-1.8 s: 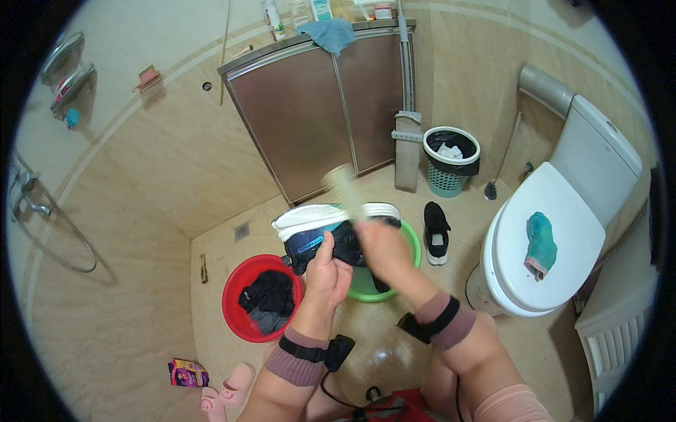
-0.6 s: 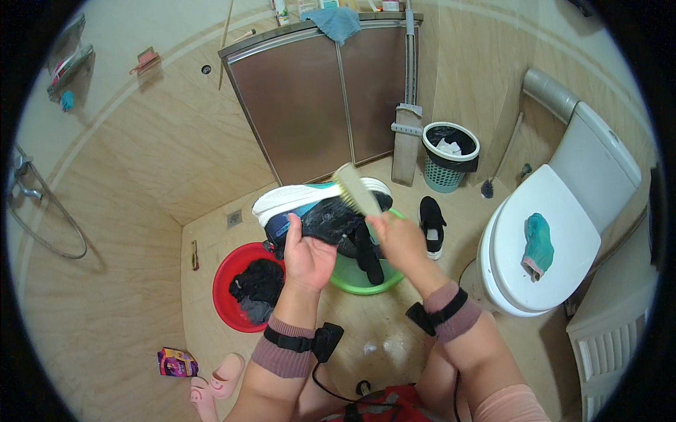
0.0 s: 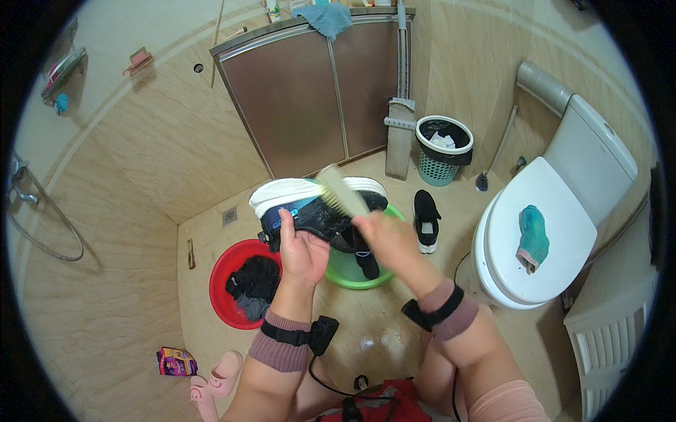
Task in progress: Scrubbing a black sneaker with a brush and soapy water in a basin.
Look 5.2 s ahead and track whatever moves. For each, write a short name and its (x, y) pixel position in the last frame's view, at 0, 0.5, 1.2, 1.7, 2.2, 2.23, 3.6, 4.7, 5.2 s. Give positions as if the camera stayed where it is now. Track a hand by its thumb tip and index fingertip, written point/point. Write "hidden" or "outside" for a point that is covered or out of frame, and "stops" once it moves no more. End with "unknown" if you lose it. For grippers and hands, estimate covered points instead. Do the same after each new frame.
black sneaker with white sole: (317, 211) (308, 217) (293, 221) (300, 239) (304, 221) (297, 223) (303, 225) (314, 242) (333, 238)
cream scrub brush with yellow bristles: (342, 192) (327, 202) (313, 216) (346, 189) (374, 171) (367, 171) (378, 168) (330, 216) (382, 171)
left hand: (282, 205)/(309, 188) (283, 208)/(307, 192) (271, 208)/(300, 191) (277, 205)/(305, 186) (259, 209)/(291, 185) (259, 208)/(291, 185) (270, 211)/(302, 188) (283, 208)/(314, 195) (306, 204)/(332, 189)
right hand: (355, 218)/(367, 230) (340, 230)/(352, 240) (329, 244)/(347, 249) (356, 214)/(373, 224) (385, 196)/(397, 210) (381, 198)/(394, 212) (390, 193)/(401, 207) (345, 243)/(368, 245) (391, 197)/(406, 209)

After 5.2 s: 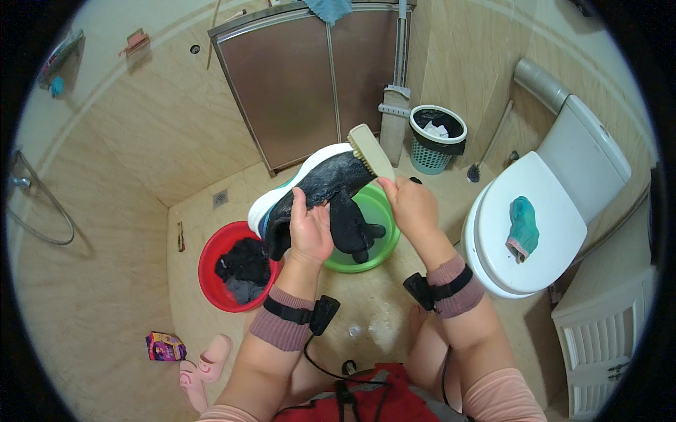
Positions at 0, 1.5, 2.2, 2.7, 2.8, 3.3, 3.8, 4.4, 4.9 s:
black sneaker with white sole: (317, 192) (317, 202) (310, 204) (316, 220) (323, 224) (354, 224) (349, 227) stops
black sneaker with white sole: (416, 183) (416, 183) (416, 183) (416, 183) (416, 183) (416, 183) (436, 192) (417, 239) (407, 273)
cream scrub brush with yellow bristles: (371, 153) (335, 174) (381, 147) (377, 162) (401, 154) (473, 150) (538, 172) (549, 175) (550, 177)
left hand: (294, 184)/(320, 170) (255, 194)/(309, 186) (254, 187)/(312, 179) (273, 192)/(295, 178) (289, 200)/(312, 194) (347, 185)/(346, 193) (427, 232)/(409, 216) (403, 284)/(400, 279) (366, 270)/(373, 271)
right hand: (379, 179)/(393, 192) (355, 201)/(373, 203) (388, 180)/(396, 195) (387, 185)/(399, 202) (408, 181)/(414, 200) (478, 182)/(469, 209) (535, 208)/(518, 234) (551, 211)/(527, 237) (548, 225)/(514, 247)

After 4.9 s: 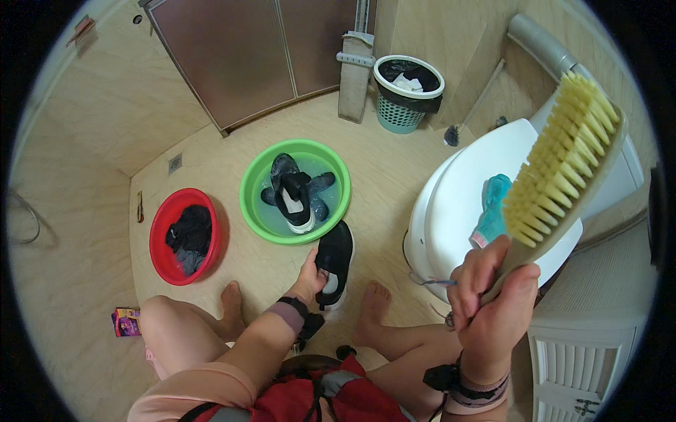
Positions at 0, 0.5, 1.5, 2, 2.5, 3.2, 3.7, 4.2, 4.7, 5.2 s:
black sneaker with white sole: (334, 264) (347, 263) hidden hidden hidden hidden hidden hidden hidden hidden
cream scrub brush with yellow bristles: (560, 169) (527, 158) (261, 108) (196, 193) (215, 151) (200, 180) (186, 199) (212, 152) (180, 204) (216, 149)
left hand: (314, 242)/(324, 242) (325, 244)/(352, 248) (157, 159)/(212, 151) (148, 173)/(182, 155) (139, 167)/(178, 146) (142, 172)/(189, 148) (141, 172)/(190, 149) (148, 169)/(197, 152) (151, 172)/(197, 156) (159, 167)/(207, 153)
right hand: (539, 262)/(472, 274) (507, 253)/(449, 281) (276, 179)/(309, 197) (217, 222)/(249, 220) (226, 186)/(259, 194) (214, 213)/(242, 215) (203, 228)/(236, 224) (223, 184)/(256, 191) (197, 234)/(232, 229) (226, 182)/(260, 186)

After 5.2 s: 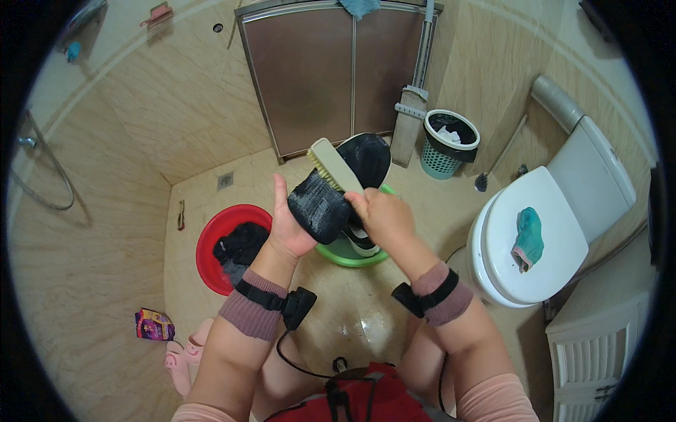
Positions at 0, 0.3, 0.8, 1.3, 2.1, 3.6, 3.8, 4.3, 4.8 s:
black sneaker with white sole: (340, 185) (339, 185) (335, 184) (325, 180) (323, 181) (352, 193) (350, 193) (354, 180) (307, 190)
cream scrub brush with yellow bristles: (335, 168) (334, 168) (301, 207) (314, 193) (340, 175) (413, 127) (418, 127) (451, 127) (345, 168)
left hand: (275, 171)/(331, 169) (276, 171)/(332, 168) (270, 173)/(327, 171) (257, 175)/(317, 167) (257, 174)/(315, 160) (299, 172)/(353, 186) (301, 173)/(355, 188) (314, 172)/(338, 169) (322, 191)/(334, 187)
right hand: (345, 195)/(365, 205) (345, 196)/(364, 205) (318, 231)/(340, 236) (334, 217)/(356, 222) (348, 207)/(370, 212) (392, 171)/(400, 169) (392, 171)/(400, 169) (416, 159)/(418, 159) (365, 196)/(375, 200)

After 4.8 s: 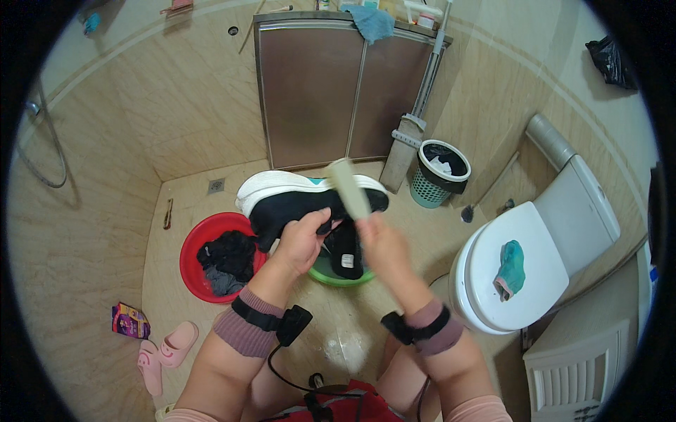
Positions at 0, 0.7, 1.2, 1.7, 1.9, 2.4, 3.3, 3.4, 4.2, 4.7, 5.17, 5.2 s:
black sneaker with white sole: (309, 206) (300, 208) (305, 207) (298, 205) (297, 205) (300, 205) (296, 208) (290, 208) (298, 207) (283, 203) stops
cream scrub brush with yellow bristles: (349, 189) (338, 193) (347, 184) (335, 188) (351, 180) (330, 192) (347, 184) (318, 194) (344, 178) (329, 201) (338, 194) (351, 187)
left hand: (324, 208)/(336, 206) (325, 217)/(324, 225) (320, 222)/(324, 228) (317, 220)/(319, 225) (315, 220)/(315, 227) (317, 223)/(317, 230) (320, 222)/(326, 231) (317, 226)/(320, 239) (325, 232)/(326, 219) (311, 224)/(311, 213) stops
right hand: (365, 218)/(373, 223) (350, 223)/(357, 232) (357, 212)/(361, 223) (349, 217)/(353, 230) (358, 210)/(362, 222) (340, 224)/(345, 234) (351, 212)/(354, 228) (343, 219)/(346, 234) (354, 208)/(357, 224) (346, 226)/(353, 241) (353, 222)/(361, 236) (362, 213)/(370, 228)

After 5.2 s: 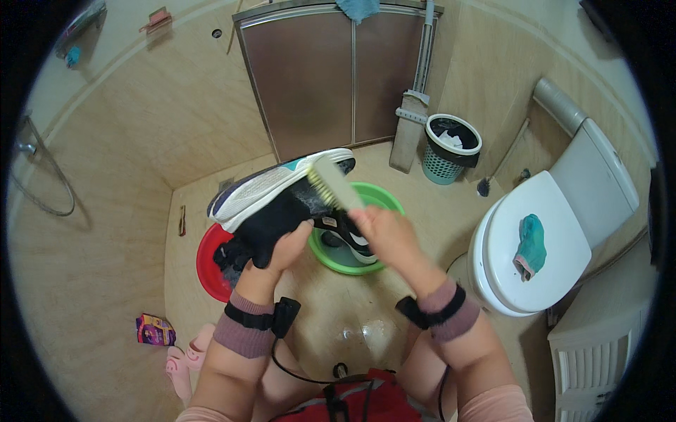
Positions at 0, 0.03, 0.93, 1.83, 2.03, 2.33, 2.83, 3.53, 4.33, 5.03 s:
black sneaker with white sole: (278, 200) (281, 199) (296, 209) (292, 205) (292, 210) (296, 213) (295, 208) (295, 216) (296, 209) (296, 202)
cream scrub brush with yellow bristles: (335, 185) (347, 175) (315, 175) (371, 160) (331, 190) (335, 192) (346, 185) (329, 200) (325, 198) (349, 179)
left hand: (308, 222)/(305, 208) (311, 221)/(307, 206) (330, 227)/(329, 216) (322, 225)/(323, 221) (324, 227)/(324, 220) (328, 229)/(328, 221) (324, 227)/(324, 221) (321, 232)/(320, 224) (322, 228)/(326, 216) (320, 226)/(325, 221)
right hand: (353, 212)/(365, 225) (362, 201)/(373, 215) (340, 203)/(352, 215) (387, 183)/(389, 186) (370, 192)/(373, 191) (382, 183)/(385, 190) (382, 183)/(392, 193) (371, 193)/(386, 201) (358, 199)/(367, 209) (363, 196)/(371, 215)

